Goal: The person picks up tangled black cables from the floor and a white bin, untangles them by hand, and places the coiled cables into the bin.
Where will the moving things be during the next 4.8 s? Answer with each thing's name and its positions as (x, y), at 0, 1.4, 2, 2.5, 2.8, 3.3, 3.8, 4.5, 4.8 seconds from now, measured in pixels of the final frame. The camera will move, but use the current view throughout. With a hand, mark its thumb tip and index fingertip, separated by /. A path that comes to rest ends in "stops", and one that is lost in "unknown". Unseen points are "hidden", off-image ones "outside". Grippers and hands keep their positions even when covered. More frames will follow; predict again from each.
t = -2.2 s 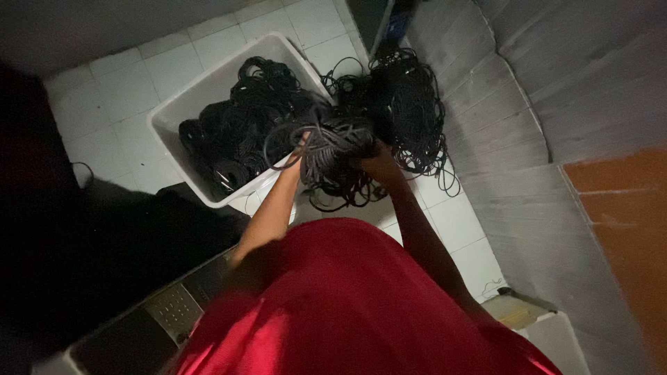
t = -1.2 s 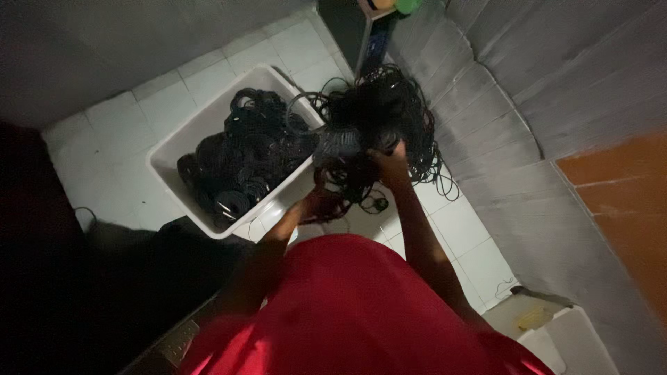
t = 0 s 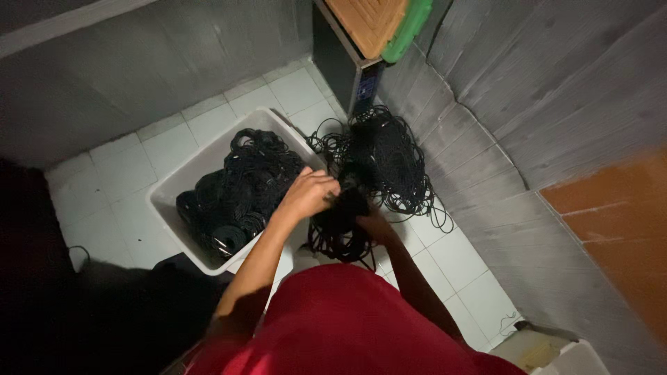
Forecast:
large black cable bundle: (342, 221) (364, 248) (317, 223) (246, 173) (226, 162) (235, 170) (253, 190) (244, 195) (230, 188)
left hand: (328, 203)/(333, 194) (337, 227)/(341, 221) (291, 221)/(285, 211) (227, 185)/(229, 176) (209, 177)/(206, 177) (228, 187)/(224, 190) (252, 206)/(247, 210) (246, 213)/(241, 214) (227, 200)/(223, 202)
right hand: (357, 220)/(355, 203) (372, 226)/(362, 216) (349, 186)/(336, 187) (283, 152)/(280, 151) (258, 143)/(255, 145) (254, 154)/(256, 159) (264, 179)/(266, 169) (250, 187)/(249, 182) (241, 185)/(239, 180)

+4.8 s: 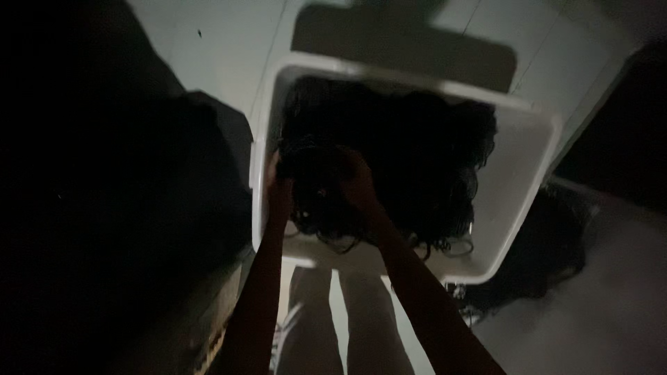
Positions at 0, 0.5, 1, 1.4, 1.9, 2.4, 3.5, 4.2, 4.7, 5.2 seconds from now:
large black cable bundle: (315, 179) (308, 134) (314, 130) (313, 135) (275, 184) (275, 184) hidden hidden hidden hidden
small black cable coil: (384, 303) (384, 303) (384, 303) (384, 303) (384, 303) (384, 303) (384, 303) (378, 299) (413, 360) outside
left hand: (290, 170)/(282, 151) (289, 134)/(280, 116) (294, 130)/(292, 115) (295, 137)/(288, 113) (337, 228)/(341, 209) (392, 321)/(396, 310) (370, 287)/(376, 277) (362, 295)/(364, 286) (398, 363)/(384, 351) outside
right hand: (333, 168)/(338, 149) (329, 136)/(335, 116) (324, 135)/(340, 120) (325, 146)/(346, 117) (345, 227)/(368, 210) (373, 326)/(389, 318) (368, 293)/(375, 290) (368, 294)/(367, 293) (409, 357)/(413, 353) outside

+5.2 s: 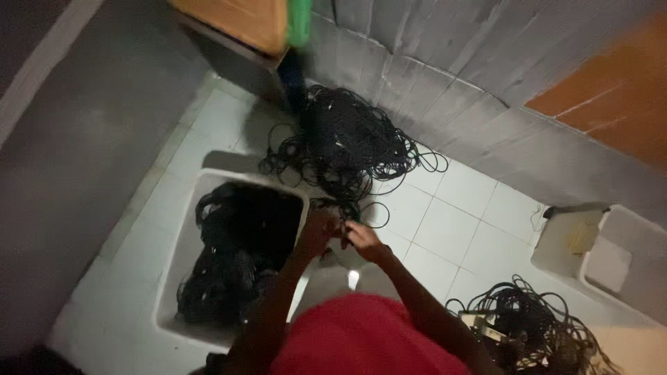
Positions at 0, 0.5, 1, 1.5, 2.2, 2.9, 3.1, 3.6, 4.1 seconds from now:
small black cable coil: (342, 231) (346, 232) (351, 206) (346, 224) (351, 197) (348, 227) (341, 238) (357, 203) (347, 234)
left hand: (335, 221)/(330, 224) (342, 216)/(337, 212) (350, 239)/(351, 225) (343, 217)/(342, 205) (358, 224)/(355, 216) (349, 239)/(345, 227) (342, 219)/(338, 208) (347, 240)/(351, 226) (352, 239)/(343, 234)
right hand: (346, 229)/(339, 225) (362, 217)/(345, 228) (356, 179)/(347, 185) (349, 220)/(338, 219) (354, 196)/(344, 196) (348, 225)/(334, 222) (343, 234)/(330, 236) (357, 199)/(348, 201) (341, 228)/(335, 224)

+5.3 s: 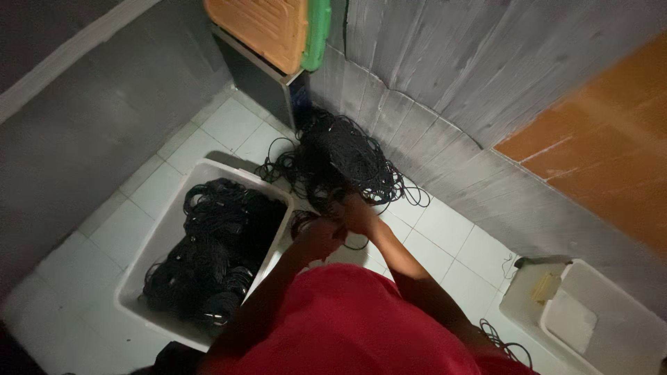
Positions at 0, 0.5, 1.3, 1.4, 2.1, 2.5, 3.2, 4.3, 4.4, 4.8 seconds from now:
small black cable coil: (337, 211) (340, 242) (385, 241) (383, 244) (293, 254) (257, 229) (250, 204) (271, 210) (271, 212) hidden
left hand: (345, 236)/(340, 237) (341, 235)/(338, 230) (382, 232)/(379, 226) (382, 232)/(381, 230) (284, 242)/(286, 242) (244, 229)/(245, 225) (236, 199)/(241, 201) (269, 214)/(266, 208) (268, 215)/(267, 209) (275, 223)/(276, 219)
right hand: (332, 223)/(332, 202) (334, 227)/(331, 236) (375, 236)/(376, 251) (375, 235)/(365, 245) (288, 254)/(288, 250) (257, 238)/(253, 232) (251, 199)/(250, 195) (267, 209)/(267, 199) (267, 210)/(268, 201) (275, 222)/(275, 218)

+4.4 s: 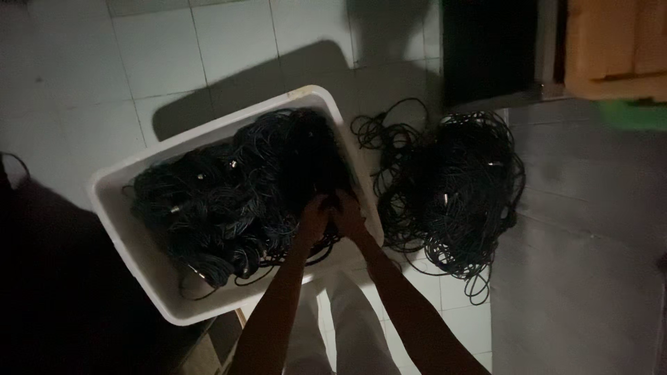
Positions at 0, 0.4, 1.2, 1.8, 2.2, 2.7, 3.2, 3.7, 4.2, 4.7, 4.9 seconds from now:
wide black cable coil: (364, 254) (364, 254) (364, 254) (364, 254) (354, 247) (353, 248) (356, 253) (389, 295) (401, 365) outside outside
left hand: (325, 207)/(327, 196) (329, 237)/(332, 228) (362, 298)/(367, 290) (367, 272)/(370, 266) (364, 263)/(366, 257) (365, 265)/(362, 257) (368, 270)/(359, 273) (382, 309)/(376, 299) (395, 355)/(393, 334) outside outside/(433, 364)
right hand: (329, 206)/(336, 189) (330, 237)/(332, 226) (366, 302)/(371, 291) (384, 278)/(385, 271) (364, 266)/(363, 261) (359, 267)/(361, 265) (355, 288)/(358, 277) (383, 313)/(390, 304) (395, 366)/(416, 349) outside outside

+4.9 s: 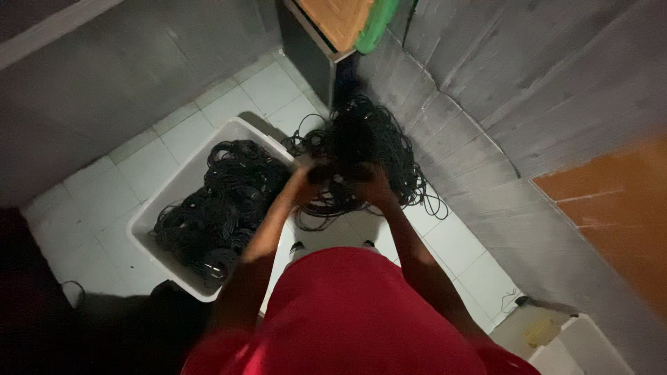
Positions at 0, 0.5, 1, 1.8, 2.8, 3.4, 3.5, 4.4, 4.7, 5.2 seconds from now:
wide black cable coil: (333, 187) (337, 178) (336, 182) (334, 182) (332, 191) (317, 186) (310, 186) (284, 166) (279, 167) (273, 175)
left hand: (328, 185)/(332, 167) (312, 166)/(313, 169) (303, 179)/(302, 178) (292, 168)/(297, 162) (292, 198)/(296, 204) (278, 190)/(284, 202) (271, 187)/(278, 197) (248, 168)/(259, 173) (244, 175)/(255, 176) (243, 182)/(256, 183)
right hand: (353, 181)/(354, 174) (367, 168)/(364, 168) (372, 172)/(369, 171) (373, 171)/(372, 169) (382, 166)/(376, 169) (360, 170)/(354, 172) (342, 175)/(342, 175) (305, 153)/(301, 152) (297, 152)/(294, 147) (289, 159)/(293, 159)

